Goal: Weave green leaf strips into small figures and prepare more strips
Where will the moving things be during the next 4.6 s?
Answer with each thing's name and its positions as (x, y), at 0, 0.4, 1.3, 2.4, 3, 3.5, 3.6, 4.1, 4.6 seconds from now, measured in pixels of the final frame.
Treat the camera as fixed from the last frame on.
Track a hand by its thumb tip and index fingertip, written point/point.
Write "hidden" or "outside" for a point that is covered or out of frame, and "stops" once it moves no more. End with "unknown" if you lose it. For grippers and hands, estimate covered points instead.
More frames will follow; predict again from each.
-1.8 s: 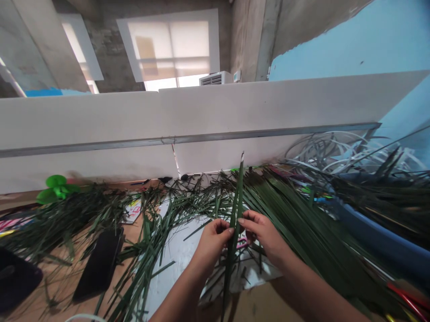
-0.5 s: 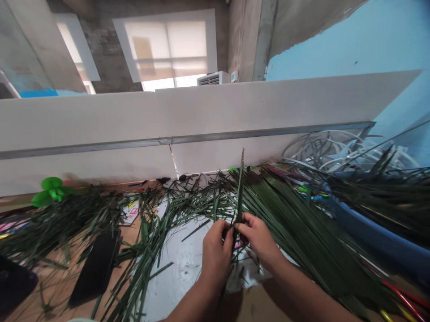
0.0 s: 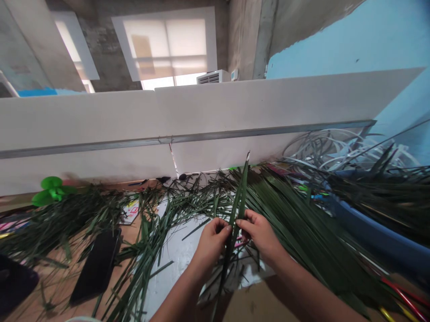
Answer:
right hand: (235, 221)/(236, 222) (230, 224)/(232, 226) (233, 219)/(235, 221) (240, 211)/(241, 213) (232, 228)/(236, 229) (232, 224)/(236, 228) stops

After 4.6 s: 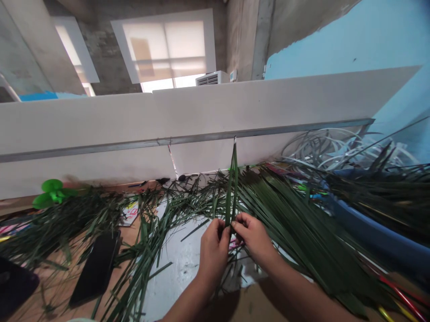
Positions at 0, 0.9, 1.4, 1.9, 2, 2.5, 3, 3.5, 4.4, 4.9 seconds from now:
long green palm leaf strip: (230, 223) (231, 228) (229, 231) (225, 232) (225, 232) (225, 232) (221, 234) (223, 233) stops
left hand: (229, 227)/(228, 234) (231, 221)/(232, 229) (231, 227)/(225, 228) (228, 223)/(224, 229) (227, 222)/(223, 228) (227, 222)/(223, 227) (222, 219)/(218, 225) (224, 221)/(220, 227) (222, 219)/(216, 226) (226, 223)/(219, 229)
right hand: (229, 223)/(234, 226) (231, 222)/(234, 223) (230, 223)/(233, 224) (225, 229)/(229, 231) (224, 228)/(228, 230) (223, 234)/(226, 234) (221, 234)/(223, 235) (223, 230)/(228, 232) (222, 231)/(225, 232) (221, 233)/(229, 237)

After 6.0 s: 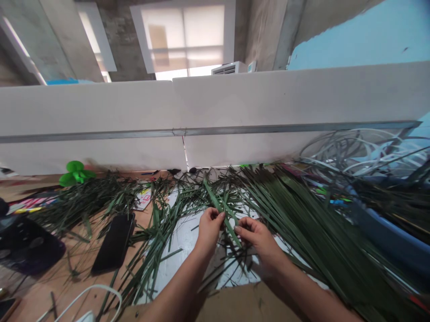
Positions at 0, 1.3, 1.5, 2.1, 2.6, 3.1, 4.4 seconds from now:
long green palm leaf strip: (228, 224) (230, 220) (237, 222) (244, 216) (250, 219) (242, 223) (240, 229)
left hand: (227, 212)/(221, 216) (234, 217)/(228, 218) (242, 222)/(236, 222) (244, 228)/(238, 226) (250, 236)/(242, 232) (244, 222)/(238, 224) (241, 219)/(235, 223)
right hand: (234, 227)/(239, 230) (239, 222)/(242, 227) (242, 216)/(240, 220) (247, 212)/(249, 217) (253, 207)/(254, 212) (240, 222)/(240, 221) (237, 223)/(237, 223)

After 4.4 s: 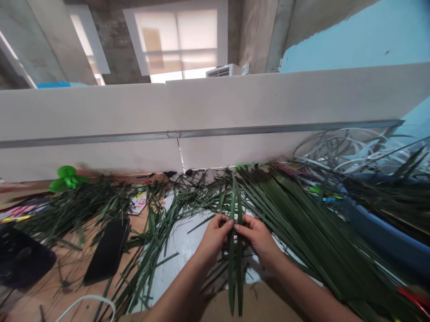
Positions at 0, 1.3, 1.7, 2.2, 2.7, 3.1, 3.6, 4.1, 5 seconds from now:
long green palm leaf strip: (235, 231) (235, 227) (235, 225) (239, 226) (235, 224) (232, 222) (241, 223) (238, 216) (227, 223)
left hand: (236, 220)/(230, 225) (236, 224)/(229, 227) (236, 222)/(229, 226) (243, 230)/(234, 233) (237, 225)/(230, 229) (234, 220)/(226, 226) (246, 235)/(235, 236) (235, 228)/(226, 230) (231, 216)/(229, 217)
right hand: (232, 224)/(233, 224) (233, 224)/(232, 221) (233, 224)/(233, 223) (236, 220)/(237, 223) (234, 221)/(234, 225) (234, 220)/(236, 227) (239, 214)/(241, 222) (243, 211)/(247, 220) (228, 232)/(228, 231)

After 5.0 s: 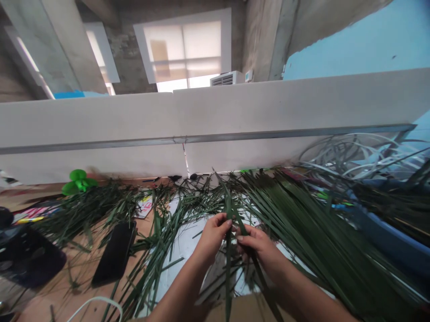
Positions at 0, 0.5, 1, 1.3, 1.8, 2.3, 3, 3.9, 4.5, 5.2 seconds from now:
long green palm leaf strip: (232, 228) (247, 227) (247, 222) (247, 228) (241, 223) (239, 220) (241, 219) (251, 221) (260, 214) (275, 139)
left hand: (237, 221)/(235, 222) (245, 231)/(246, 220) (237, 226)/(238, 221) (244, 226)/(241, 227) (239, 221)/(237, 221) (241, 221)/(236, 223) (235, 228)/(235, 233) (248, 233)/(246, 240) (241, 204)/(245, 188) (232, 154)/(234, 161)
right hand: (235, 238)/(234, 236) (241, 225)/(240, 225) (241, 225)/(243, 229) (236, 234)/(238, 235) (238, 230)/(237, 232) (241, 223)/(243, 233) (252, 214)/(250, 223) (269, 209)/(265, 211) (299, 227)/(304, 236) (318, 145)/(300, 145)

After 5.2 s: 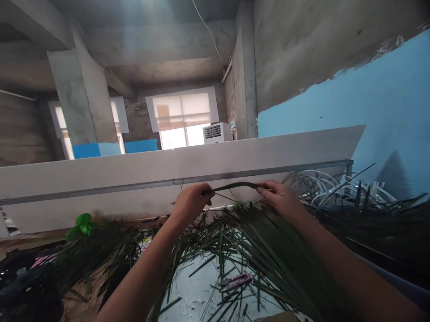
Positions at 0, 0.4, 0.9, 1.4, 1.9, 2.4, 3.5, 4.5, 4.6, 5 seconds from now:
long green palm leaf strip: (235, 185) (216, 217) (221, 228) (217, 223) (217, 225) (222, 224) (217, 218) (217, 235) (218, 235) (213, 229)
left hand: (212, 195)/(213, 200) (220, 231)/(218, 235) (225, 235)/(222, 242) (218, 226)/(216, 235) (222, 232)/(219, 238) (224, 236)/(219, 244) (217, 235)/(212, 238) (219, 236)/(214, 236) (219, 237)/(215, 237) (211, 232)/(207, 233)
right hand: (257, 188)/(252, 187) (240, 216)/(233, 209) (228, 226)/(226, 225) (230, 222)/(229, 224) (234, 222)/(232, 225) (238, 216)/(235, 218) (240, 217)/(238, 204) (217, 234)/(219, 238) (218, 234)/(220, 237) (230, 223)/(234, 224)

